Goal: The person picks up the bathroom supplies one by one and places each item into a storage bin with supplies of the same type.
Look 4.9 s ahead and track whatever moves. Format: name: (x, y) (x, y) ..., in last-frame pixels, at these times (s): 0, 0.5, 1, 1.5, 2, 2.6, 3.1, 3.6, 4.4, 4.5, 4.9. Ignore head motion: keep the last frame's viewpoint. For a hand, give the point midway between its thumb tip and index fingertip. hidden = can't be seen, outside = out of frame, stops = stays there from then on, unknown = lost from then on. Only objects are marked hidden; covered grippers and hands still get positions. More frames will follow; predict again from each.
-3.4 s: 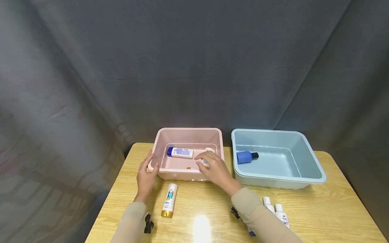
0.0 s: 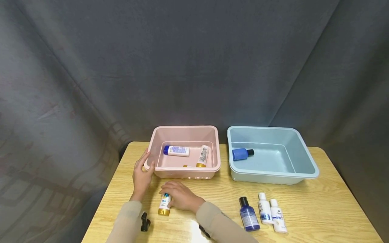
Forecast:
white shampoo tube with gold cap: (166, 200) (164, 197) (165, 197) (167, 196) (171, 196) (174, 195) (175, 190) (179, 168) (178, 154) stops
right hand: (164, 202) (168, 200) (169, 199) (170, 198) (173, 198) (177, 199) (179, 194) (183, 170) (182, 153) stops

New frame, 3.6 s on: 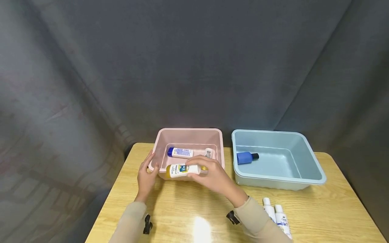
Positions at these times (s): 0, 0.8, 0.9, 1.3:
white shampoo tube with gold cap: (183, 170) (182, 156) stops
right hand: (187, 173) (186, 156) stops

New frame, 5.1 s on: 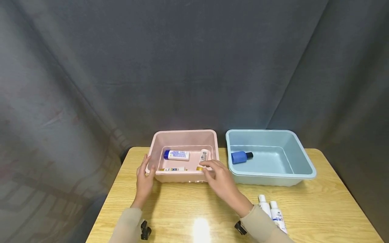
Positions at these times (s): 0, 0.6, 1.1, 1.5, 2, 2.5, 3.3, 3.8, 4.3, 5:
left hand: (152, 162) (151, 161) (174, 161) (193, 160) (212, 161) (226, 161) (239, 162) stops
right hand: (203, 168) (220, 176) (234, 180) (241, 185) (250, 191) (258, 198) (255, 202) (255, 202) (255, 208) (251, 212)

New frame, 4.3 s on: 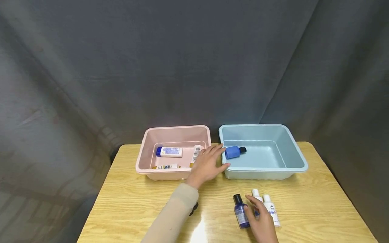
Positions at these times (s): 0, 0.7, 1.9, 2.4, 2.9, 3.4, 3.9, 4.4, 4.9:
dark blue labeled bottle with black cap: (242, 213) (243, 212) (243, 213) (244, 214) (246, 212) (247, 206) (256, 195) (259, 179) (258, 168)
right hand: (249, 204) (245, 208) (243, 213) (243, 214) (246, 212) (246, 207) (256, 195) (259, 180) (258, 168)

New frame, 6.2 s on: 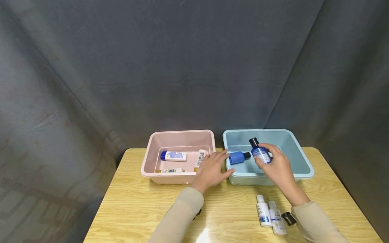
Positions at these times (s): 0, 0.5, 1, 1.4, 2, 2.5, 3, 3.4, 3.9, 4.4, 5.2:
dark blue labeled bottle with black cap: (261, 153) (259, 154) (257, 156) (257, 159) (257, 161) (258, 163) (256, 164) (254, 166) (250, 168) stops
right hand: (261, 152) (261, 152) (258, 153) (258, 158) (258, 161) (258, 164) (257, 167) (256, 168) (257, 166) (258, 161) (262, 159)

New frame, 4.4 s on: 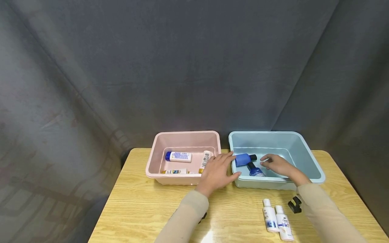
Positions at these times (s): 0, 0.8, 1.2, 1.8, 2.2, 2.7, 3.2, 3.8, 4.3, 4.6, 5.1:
right hand: (265, 163) (269, 162) (272, 166) (278, 175) (282, 182) (282, 194) (281, 205) (280, 212) (280, 217) (279, 217) (275, 215)

